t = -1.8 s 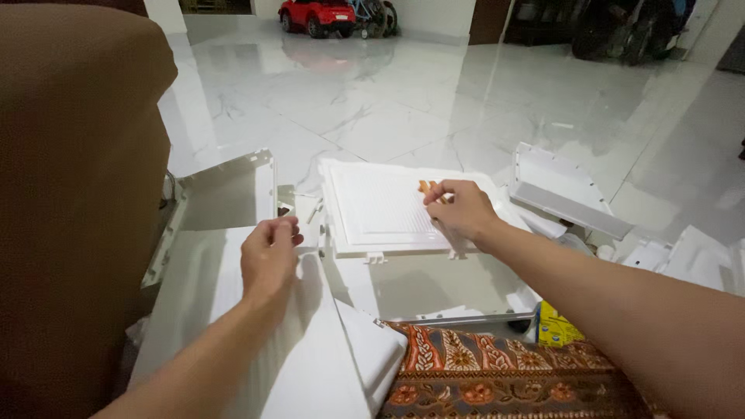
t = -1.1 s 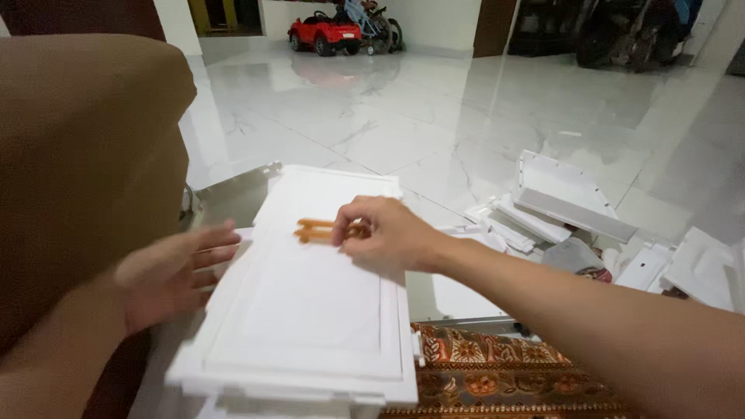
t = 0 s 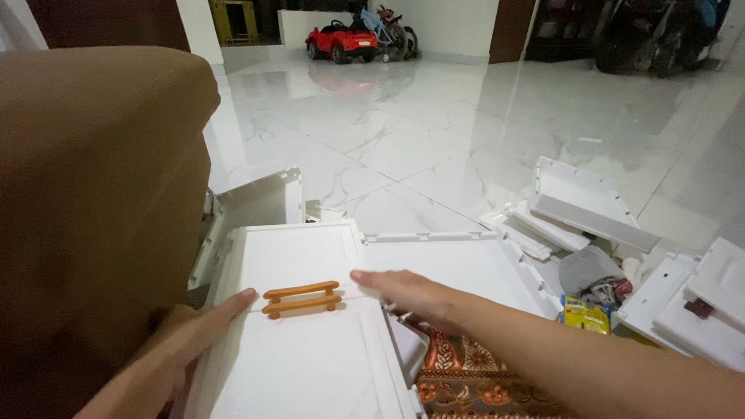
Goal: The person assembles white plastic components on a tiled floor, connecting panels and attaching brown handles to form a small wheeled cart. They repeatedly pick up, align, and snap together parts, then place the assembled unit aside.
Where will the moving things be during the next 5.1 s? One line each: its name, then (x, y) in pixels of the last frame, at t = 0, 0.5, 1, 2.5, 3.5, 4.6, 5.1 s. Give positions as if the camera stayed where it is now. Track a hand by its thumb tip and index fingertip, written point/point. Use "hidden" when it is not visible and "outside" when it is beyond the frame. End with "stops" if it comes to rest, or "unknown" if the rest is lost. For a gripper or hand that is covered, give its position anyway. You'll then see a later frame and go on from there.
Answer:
white door panel with brown handles: (300, 314) (299, 314) (347, 279) (465, 255) (460, 271) (444, 262) (444, 262)
stack of flat white panels: (406, 349) (407, 342) (452, 353) (441, 312) (431, 317) (438, 308) (438, 308)
white wheeled cart base: (454, 268) (454, 268) (454, 268) (454, 268) (454, 268) (454, 268) (448, 317)
left hand: (247, 301)/(203, 337) (236, 311)/(189, 350) (312, 237)/(276, 260) (402, 253)/(398, 271) (367, 263)/(386, 305) (342, 311)/(326, 289) (344, 314)/(340, 290)
right hand: (354, 275)/(370, 288) (343, 274)/(357, 288) (388, 219)/(393, 242) (514, 254)/(502, 269) (490, 272)/(481, 279) (531, 284)/(540, 287) (529, 299)/(545, 285)

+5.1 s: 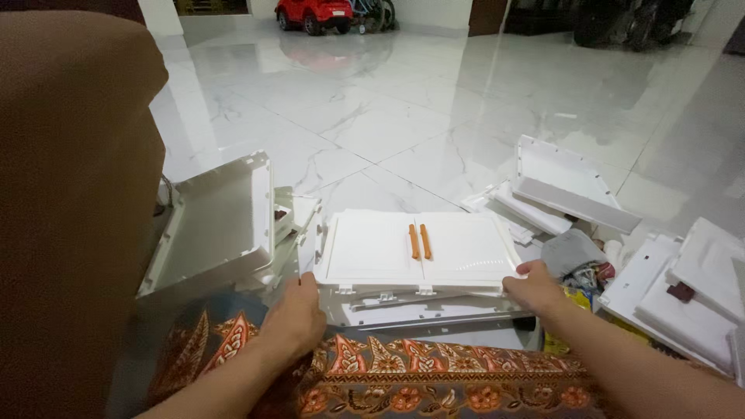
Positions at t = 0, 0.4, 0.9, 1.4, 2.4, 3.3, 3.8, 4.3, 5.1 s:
white door panel with brown handles: (420, 249) (405, 242) (387, 217) (386, 192) (393, 144) (388, 138) (401, 147) stops
stack of flat white panels: (413, 300) (398, 290) (383, 256) (381, 226) (391, 169) (387, 161) (398, 172) stops
white wheeled cart base: (421, 314) (407, 303) (387, 266) (386, 236) (394, 177) (389, 171) (400, 182) stops
left hand: (312, 312)/(308, 287) (301, 302)/(299, 284) (298, 297)/(291, 264) (306, 265)/(303, 238) (328, 194)/(328, 177) (316, 196)/(320, 173) (327, 198)/(332, 166) (389, 243)/(389, 198) (603, 355)/(585, 303)
right hand: (505, 285)/(521, 271) (494, 300)/(499, 264) (469, 287)/(469, 240) (461, 251)/(464, 208) (458, 188)/(459, 152) (450, 184)/(457, 149) (467, 197)/(472, 165) (492, 235)/(495, 204) (619, 323)/(608, 299)

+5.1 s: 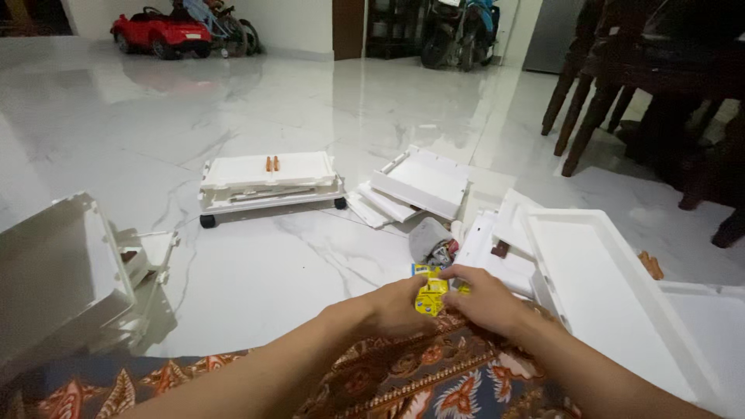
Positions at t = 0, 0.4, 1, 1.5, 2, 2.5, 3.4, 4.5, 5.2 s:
narrow white plastic tray: (611, 303) (611, 303) (624, 328) (608, 314) (582, 252) (385, 266) (287, 292) (272, 307) (264, 300)
left hand: (431, 328)/(423, 287) (486, 337)/(474, 299) (539, 347)/(536, 314) (541, 352)/(538, 332) (520, 315)/(492, 296) (270, 229)/(271, 244) (218, 312)/(228, 314) (234, 334)/(224, 351) (237, 330)/(225, 351)
right hand: (449, 297)/(443, 279) (555, 277)/(587, 251) (639, 313)/(683, 301) (647, 309)/(662, 312) (615, 239)/(623, 239) (412, 222)/(413, 212) (392, 290)/(404, 295) (389, 318)/(396, 305) (388, 315)/(397, 305)

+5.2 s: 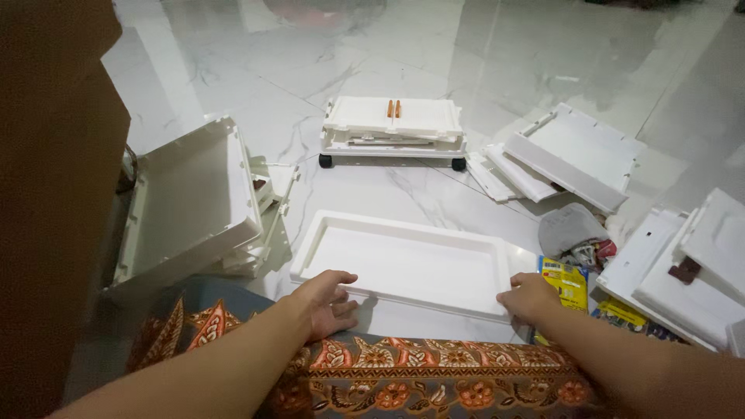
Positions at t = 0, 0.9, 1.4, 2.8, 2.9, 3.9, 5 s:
narrow white plastic tray: (402, 264) (416, 290) stops
large white notched tray: outside outside outside outside outside outside (550, 204)
left hand: (354, 278)/(336, 292) (500, 217)/(469, 206) (730, 278)/(675, 259) outside outside outside (424, 180)/(429, 172)
right hand: (501, 298)/(512, 289) (579, 245)/(599, 226) outside outside outside outside (675, 186)/(682, 156)

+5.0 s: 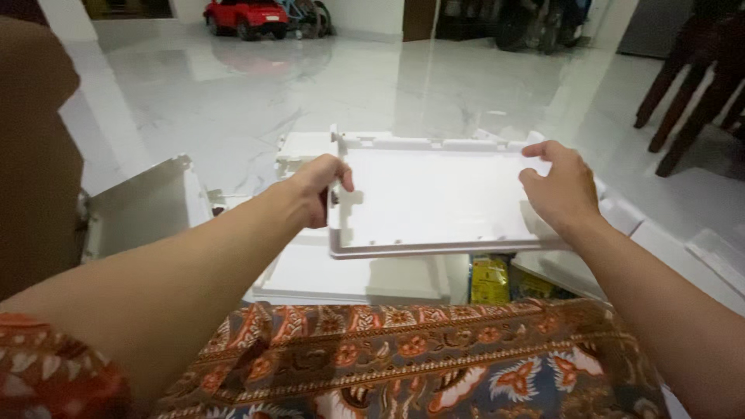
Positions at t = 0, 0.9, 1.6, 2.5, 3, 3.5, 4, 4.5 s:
large white notched tray: (448, 198) (372, 229) (366, 252) (394, 273) (385, 283) (381, 280) (372, 267) (371, 271)
left hand: (351, 186)/(355, 180) (271, 220)/(268, 221) (275, 247)/(265, 268) (245, 246)/(232, 265) (246, 259)/(234, 272) (246, 257)/(233, 266) (254, 256)/(243, 266) (269, 275)/(264, 280)
right hand: (527, 177)/(531, 156) (480, 227)/(485, 230) (463, 253)/(466, 257) (506, 266)/(528, 277) (498, 283)/(515, 287) (489, 275)/(507, 282) (472, 250)/(479, 260) (470, 271)/(474, 273)

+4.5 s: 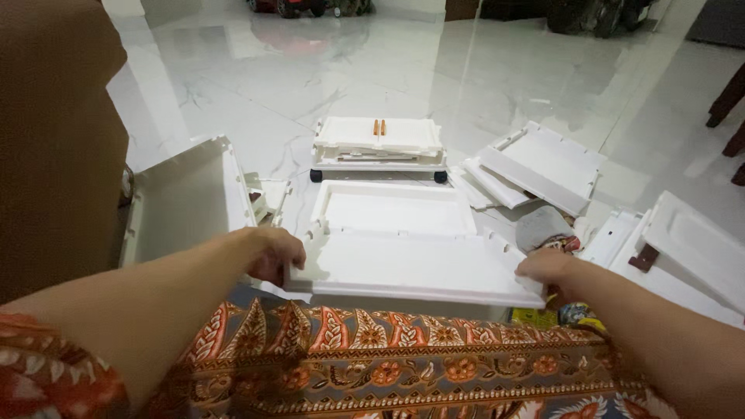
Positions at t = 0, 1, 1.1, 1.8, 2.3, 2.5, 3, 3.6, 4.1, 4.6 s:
large white notched tray: (407, 265) (400, 280) (401, 279) stops
white embossed side panel: (698, 244) (698, 244) (698, 244) (698, 244) (698, 244) (698, 244) (698, 244) (706, 259) (704, 248) (675, 209)
left hand: (303, 264)/(298, 268) (297, 301)/(294, 291) (297, 297)/(292, 291) (391, 235)/(381, 230) (526, 237)/(518, 207) (565, 239)/(561, 216) (627, 252)/(605, 235) (648, 210)/(620, 219) (663, 206)/(655, 217) (626, 166)/(619, 177)
right hand: (516, 274)/(520, 276) (507, 322)/(513, 318) (504, 320)/(512, 318) (542, 263)/(545, 258) (715, 292)/(740, 277) outside outside outside outside outside

